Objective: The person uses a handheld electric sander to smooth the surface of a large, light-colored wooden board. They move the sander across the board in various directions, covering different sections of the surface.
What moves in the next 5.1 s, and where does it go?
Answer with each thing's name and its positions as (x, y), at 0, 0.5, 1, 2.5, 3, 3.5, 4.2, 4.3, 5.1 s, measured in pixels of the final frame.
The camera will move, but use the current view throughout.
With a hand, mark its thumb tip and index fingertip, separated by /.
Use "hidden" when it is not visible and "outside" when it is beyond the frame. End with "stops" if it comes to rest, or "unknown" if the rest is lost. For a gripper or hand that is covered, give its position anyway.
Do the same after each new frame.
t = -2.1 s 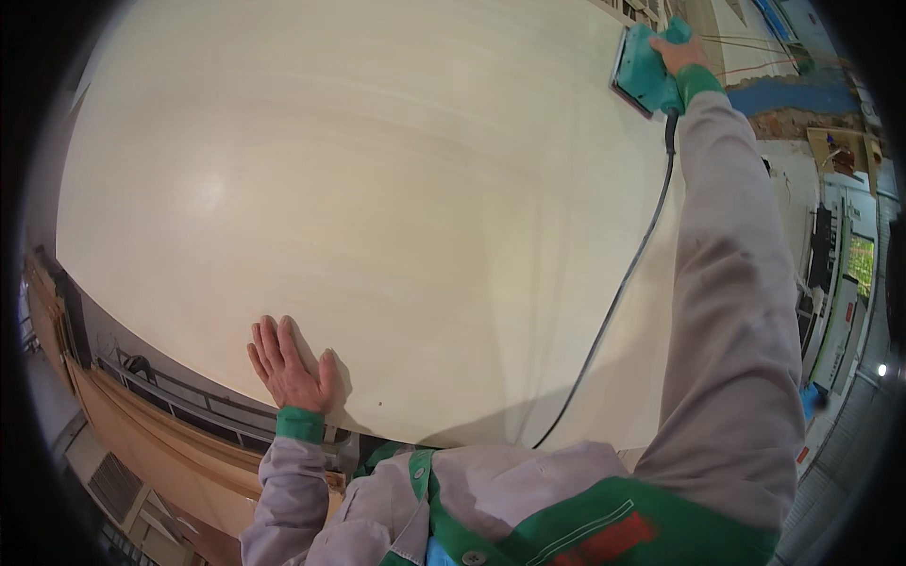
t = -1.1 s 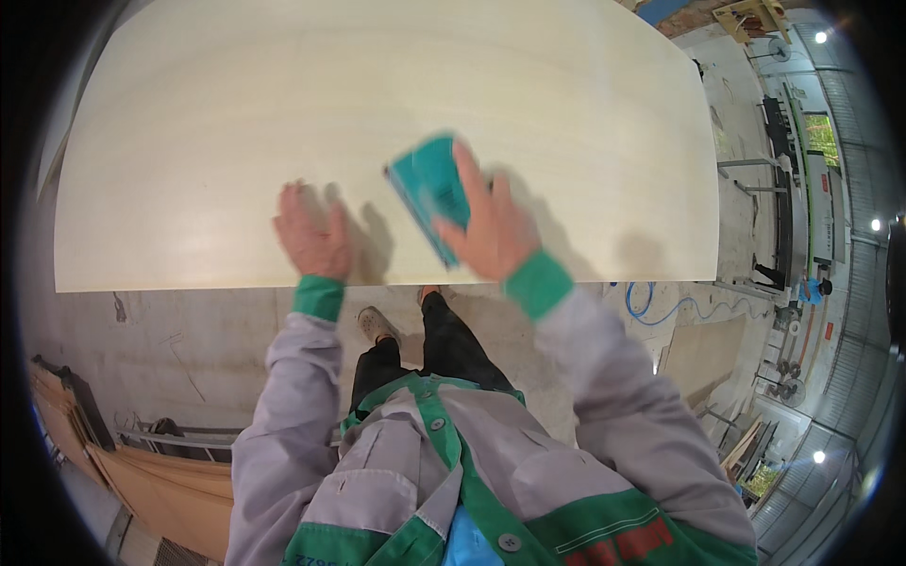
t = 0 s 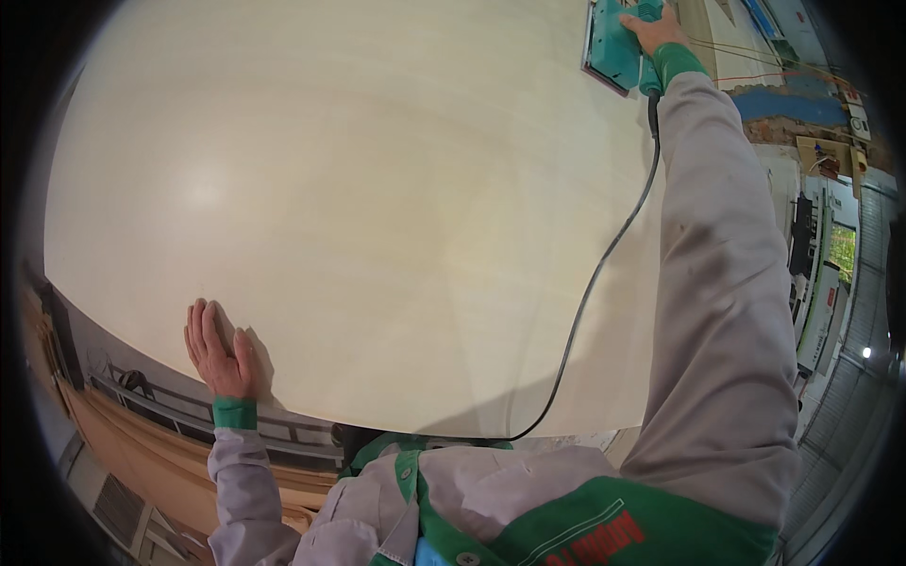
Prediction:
teal corded electric sander: (621, 44) (495, 247) (458, 409) (581, 397) (665, 428) (653, 422) (322, 437) (255, 403) (254, 383)
left hand: (236, 331)/(207, 303) (231, 295)/(202, 269) (494, 389)/(458, 369) (600, 364)/(593, 344) (692, 405)/(688, 397) (682, 410)/(674, 401) (267, 403)/(273, 379) (200, 365)/(209, 341) (204, 336)/(210, 314)
right hand: (625, 19)/outside (500, 251)/(564, 173) (434, 439)/(470, 390) (571, 447)/(589, 379) (653, 448)/(669, 411) (653, 447)/(663, 416) (346, 458)/(320, 396) (286, 429)/(257, 371) (294, 414)/(267, 350)

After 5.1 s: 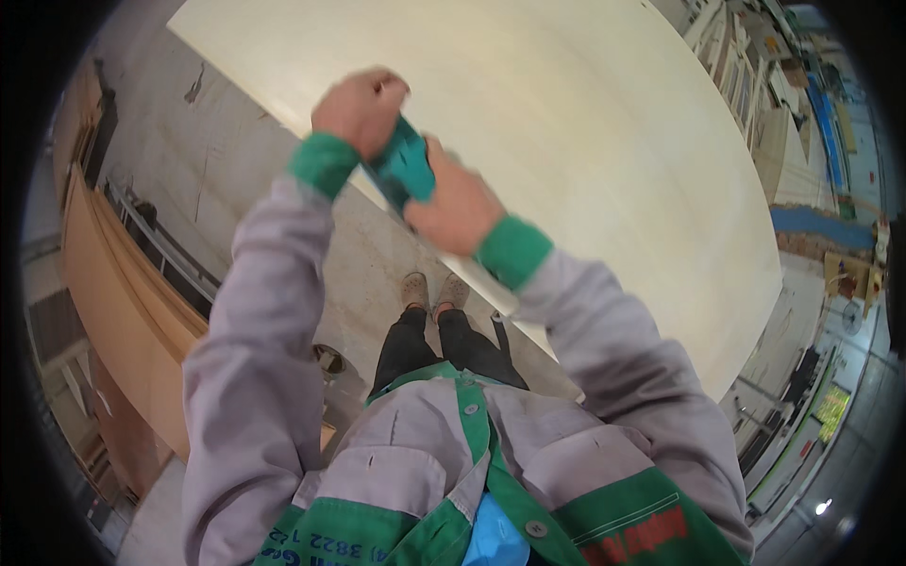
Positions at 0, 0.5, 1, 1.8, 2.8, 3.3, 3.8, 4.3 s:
teal corded electric sander: (399, 163) (525, 286) (449, 51) (436, 113) (631, 9) (476, 82) (436, 100) (637, 6)
left hand: (403, 90)/(403, 90) (530, 221)/(531, 218) outside/(460, 3) (449, 65)/(460, 60) (281, 17)/outside (295, 14)/outside (255, 56)/(267, 27) (245, 58)/(259, 35)
right hand: (423, 207)/(437, 143) (530, 327)/(550, 260) (460, 93)/(482, 55) (399, 129)/(487, 128) outside (471, 79)/(546, 67) (419, 114)/(502, 103) outside

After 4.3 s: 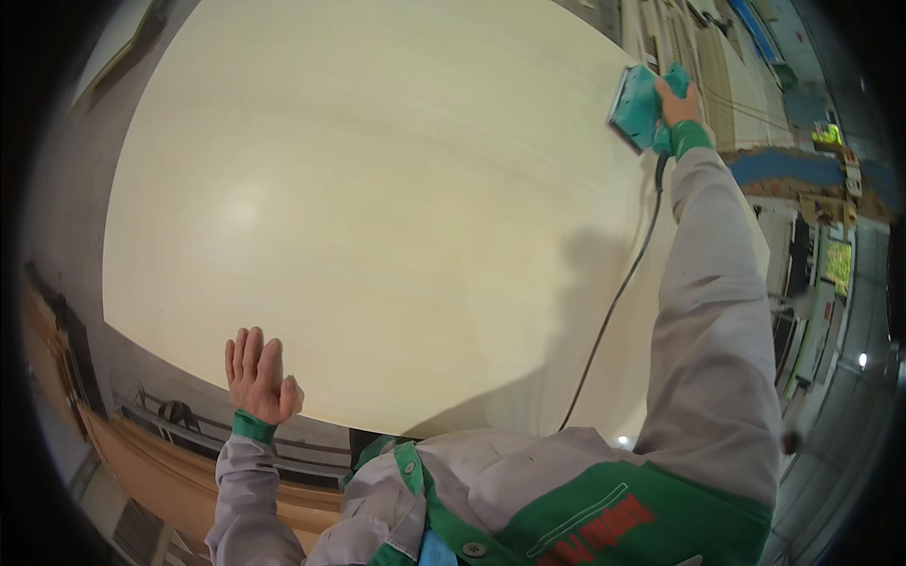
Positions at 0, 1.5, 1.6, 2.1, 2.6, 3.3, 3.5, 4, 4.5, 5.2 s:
teal corded electric sander: (647, 109) (389, 350) (411, 279) (538, 41) (515, 36) (297, 411) (356, 427) (568, 444) (652, 412) (498, 433)
left hand: (285, 376)/(270, 338) (188, 317)/(173, 292) (188, 320)/(174, 296) (178, 326)/(170, 303) (184, 318)/(172, 300) (274, 376)/(271, 327) (374, 390)/(341, 364) (624, 416)/(597, 395) (688, 401)/(678, 383) (490, 412)/(474, 405)
right hand: (648, 75)/(686, 75) (388, 390)/(449, 340) (411, 311)/(481, 249) (544, 4)/outside (515, 11)/outside (299, 440)/(283, 386) (339, 460)/(351, 405) (544, 478)/(570, 431) (642, 429)/(645, 408) (506, 469)/(503, 410)

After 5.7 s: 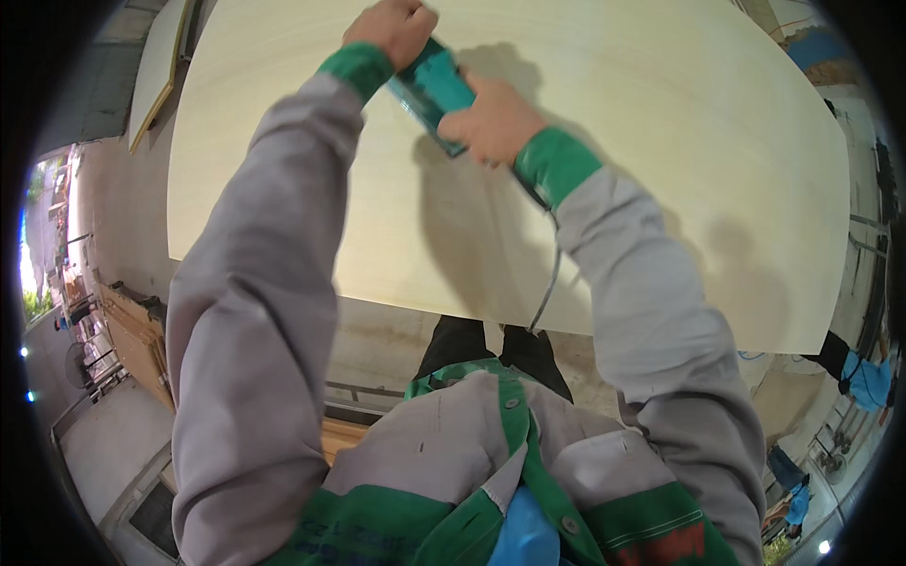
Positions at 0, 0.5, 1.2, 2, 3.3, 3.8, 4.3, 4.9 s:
teal corded electric sander: (432, 89) (414, 300) (334, 290) (495, 338) (238, 292) (155, 246) (157, 245) (177, 255)
left hand: (432, 18)/(425, 29) (412, 294)/(407, 287) (285, 252)/(294, 249) (507, 338)/(503, 331) (208, 273)/(217, 270) (138, 232)/(149, 226) (140, 234)/(149, 233) (168, 221)/(181, 221)
right hand: (451, 136)/(456, 96) (482, 358)/(466, 279) (362, 298)/(307, 252) (568, 360)/(541, 301) (268, 294)/(233, 256) (161, 249)/(144, 230) (173, 262)/(157, 238) (187, 273)/(178, 230)

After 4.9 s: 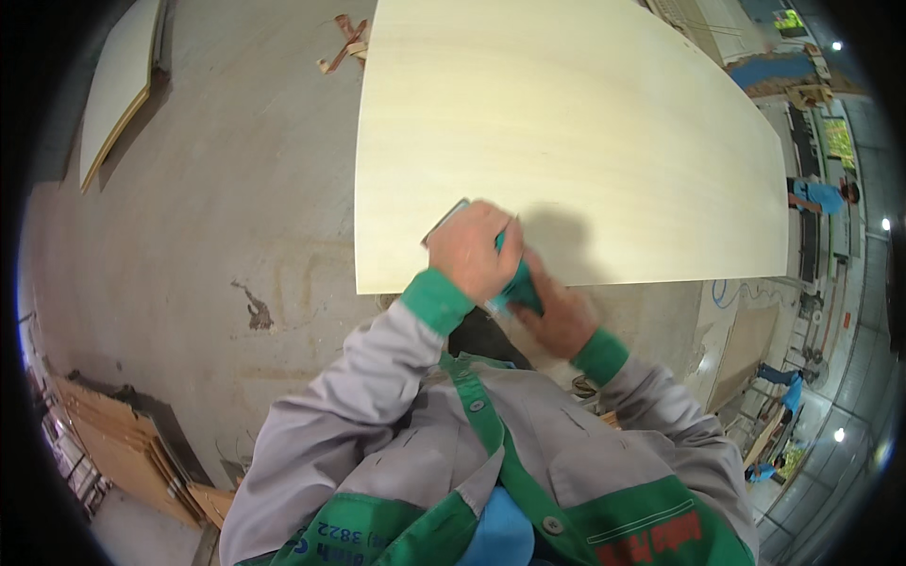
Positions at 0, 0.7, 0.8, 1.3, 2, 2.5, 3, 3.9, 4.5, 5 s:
teal corded electric sander: (495, 269) (503, 182) (541, 145) (624, 281) (555, 37) outside (547, 97) (550, 15) outside (398, 194)
left hand: (515, 210)/(506, 216) (497, 134)/(485, 123) (460, 115)/(442, 105) (339, 161)/(342, 184) (354, 179)/(354, 205) (358, 176)/(350, 212) (360, 161)/(348, 197) (358, 176)/(352, 206) (357, 172)/(360, 203) (344, 233)/(383, 235)
right hand: (512, 294)/(525, 226) (501, 201)/(546, 144) (536, 151)/(581, 105) (622, 283)/(670, 253) (554, 26)/(586, 3) outside (545, 89)/(577, 48) (550, 5)/outside outside (420, 224)/(413, 140)

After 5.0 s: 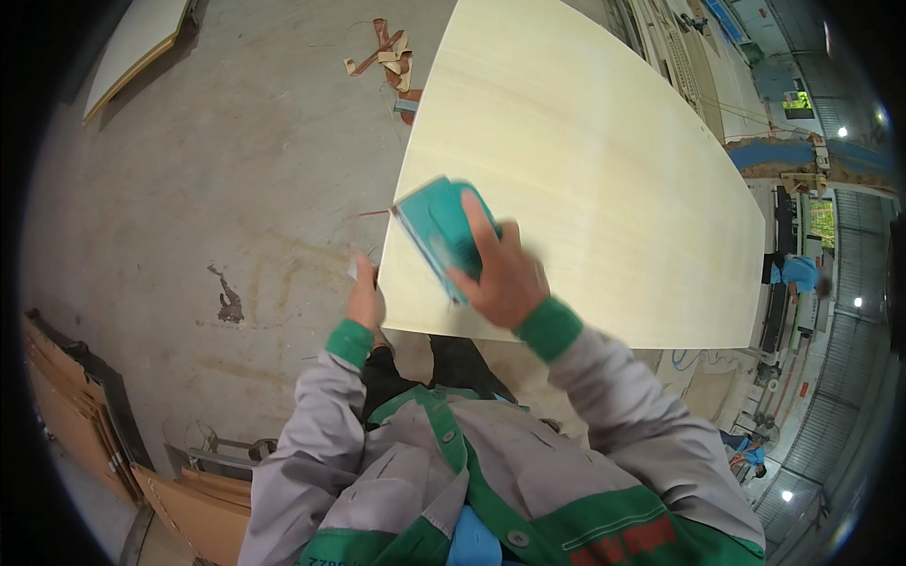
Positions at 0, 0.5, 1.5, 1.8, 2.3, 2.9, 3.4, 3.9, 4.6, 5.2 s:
teal corded electric sander: (444, 235) (466, 70) (437, 43) (416, 146) (375, 330) (374, 313) (574, 200) (644, 274) (596, 233) (692, 274)
left hand: (358, 251)/(392, 260) (387, 271)/(389, 289) (382, 269)/(382, 284) (379, 281)/(386, 277) (279, 313)/(291, 308) (242, 306)/(260, 302) (386, 239)/(360, 259) (375, 234)/(357, 254) (371, 230)/(351, 253) (325, 228)/(310, 250)
right hand: (457, 268)/(474, 187) (465, 66)/(496, 14) (441, 40)/outside (420, 146)/(436, 70) (398, 356)/(379, 289) (401, 353)/(392, 283) (578, 201)/(620, 161) (646, 267)/(686, 251) (593, 235)/(639, 203) (694, 272)/(722, 258)

